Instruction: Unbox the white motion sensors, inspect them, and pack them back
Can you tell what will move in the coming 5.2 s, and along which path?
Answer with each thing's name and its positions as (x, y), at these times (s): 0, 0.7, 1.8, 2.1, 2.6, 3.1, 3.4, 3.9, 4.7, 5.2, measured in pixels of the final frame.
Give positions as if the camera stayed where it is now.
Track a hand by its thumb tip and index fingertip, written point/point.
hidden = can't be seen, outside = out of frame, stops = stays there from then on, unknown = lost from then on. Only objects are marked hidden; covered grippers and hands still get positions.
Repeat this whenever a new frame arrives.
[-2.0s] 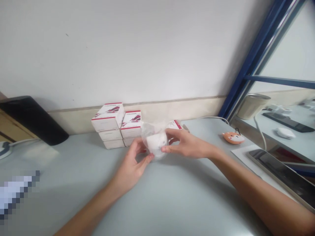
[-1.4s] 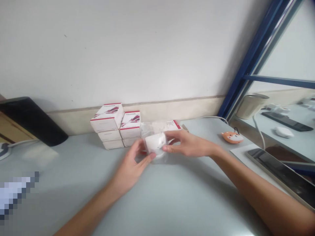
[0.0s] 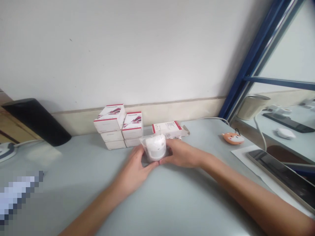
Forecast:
white motion sensor in a plastic bag: (156, 147) (142, 141) (150, 138) (153, 141) (148, 153) (147, 136) (142, 155) (193, 118) (161, 135) (156, 139)
red and white sensor box: (167, 129) (167, 129) (167, 129) (167, 129) (167, 129) (167, 129) (167, 129) (168, 129) (145, 153) (148, 151)
left hand: (158, 161)/(154, 147) (137, 136)/(142, 130) (152, 152)/(139, 129) (149, 150)/(143, 135) (142, 143)/(148, 139) (136, 136)/(139, 154) (144, 135)/(145, 143) (181, 133)/(175, 120) (151, 158)/(147, 134) (149, 157)/(142, 133)
right hand: (159, 165)/(154, 152) (163, 138)/(166, 143) (165, 131)/(171, 135) (167, 126)/(173, 133) (162, 139)/(169, 145) (164, 132)/(167, 139) (143, 178)/(143, 137) (184, 123)/(192, 108) (158, 145)/(160, 123) (159, 148)/(156, 125)

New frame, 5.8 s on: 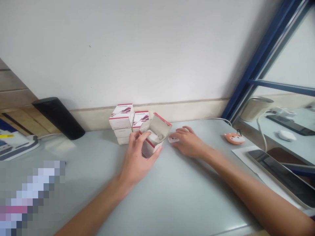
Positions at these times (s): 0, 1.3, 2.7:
red and white sensor box: (153, 142) (153, 147) (163, 152)
left hand: (157, 148)/(149, 133) (154, 151)/(156, 137) (163, 158)/(169, 153)
right hand: (174, 141)/(170, 139) (167, 147)/(158, 142) (175, 142)/(175, 142)

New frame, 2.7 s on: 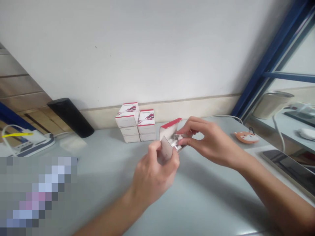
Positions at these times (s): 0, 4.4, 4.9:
small white mounting bracket: (177, 141) (164, 135) (165, 133)
left hand: (169, 156)/(175, 151) (157, 145)/(162, 134) (154, 145)/(161, 134)

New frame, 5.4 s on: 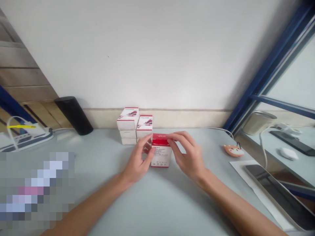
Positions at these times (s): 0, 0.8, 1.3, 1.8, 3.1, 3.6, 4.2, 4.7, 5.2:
red and white sensor box: (161, 152) (160, 150) (143, 118) (147, 119) (206, 117) stops
red and white sensor box: (128, 119) (128, 119) (128, 119) (128, 119) (191, 116) (191, 115) (156, 136) (160, 145) (162, 148)
red and white sensor box: (128, 134) (128, 134) (128, 134) (128, 134) (191, 130) (189, 129) (186, 126) stops
red and white sensor box: (129, 141) (129, 141) (129, 141) (129, 141) (191, 137) (189, 138) (186, 139) stops
red and white sensor box: (145, 125) (145, 125) (145, 125) (145, 125) (203, 131) (207, 133) stops
red and white sensor box: (140, 140) (140, 140) (140, 140) (140, 140) (204, 138) (203, 139) stops
left hand: (152, 150)/(152, 135) (153, 148)/(157, 143) (115, 125)/(116, 119) (120, 126)/(130, 121) (195, 130)/(185, 117) (160, 140)/(160, 132) (154, 134)/(157, 129) (155, 154)/(159, 133) (148, 155)/(164, 155)
right hand: (172, 140)/(166, 137) (159, 161)/(167, 133) (144, 124)/(146, 111) (159, 127)/(162, 119) (214, 122)/(201, 121) (185, 130)/(181, 118) (165, 148)/(167, 136) (162, 153)/(162, 138) (178, 137)/(172, 130)

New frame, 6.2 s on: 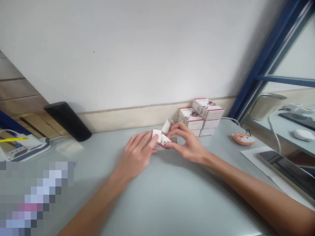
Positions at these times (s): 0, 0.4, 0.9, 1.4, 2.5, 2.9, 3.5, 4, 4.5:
red and white sensor box: (160, 140) (155, 137) (154, 137) (157, 137) (155, 137) (158, 139) (147, 134) (157, 142) (146, 143)
small white mounting bracket: (168, 140) (195, 118) (193, 116) stops
left hand: (150, 146)/(159, 137) (146, 143)/(151, 133) (148, 143)/(153, 136) (148, 143)/(153, 134) (149, 143)/(151, 133) (150, 145)/(157, 139) (140, 139)/(147, 124) (148, 146)/(156, 134) (146, 146)/(147, 122)
right hand: (167, 141)/(169, 139) (191, 116)/(191, 116) (167, 147)/(160, 144) (195, 113)/(193, 115) (186, 122)/(182, 118) (168, 140)/(164, 139) (190, 123)/(183, 124) (170, 137)/(169, 138) (179, 129)/(178, 134)

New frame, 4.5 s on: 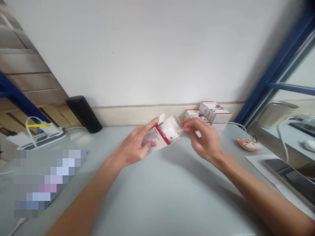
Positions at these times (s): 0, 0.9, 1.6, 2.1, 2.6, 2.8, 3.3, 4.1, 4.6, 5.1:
red and white sensor box: (155, 138) (134, 139) stops
white motion sensor with antenna: (171, 130) (172, 139) (157, 141) (166, 148) (171, 154) (170, 155) (171, 158) (169, 156) stops
left hand: (154, 141)/(157, 120) (161, 136)/(170, 138) (153, 135)/(162, 134) (160, 141)/(166, 136) (165, 146)/(176, 144) (164, 148)/(176, 146) (164, 150)/(176, 151) (164, 147)/(177, 154) (161, 149)/(174, 152) (164, 147)/(174, 149)
right hand: (187, 128)/(185, 132) (193, 123)/(192, 128) (176, 141)/(172, 135) (178, 130)/(173, 134) (194, 116)/(187, 125) (194, 116)/(188, 126) (216, 105)/(204, 114) (233, 96)/(218, 109) (218, 101)/(211, 108) (214, 106)/(214, 112)

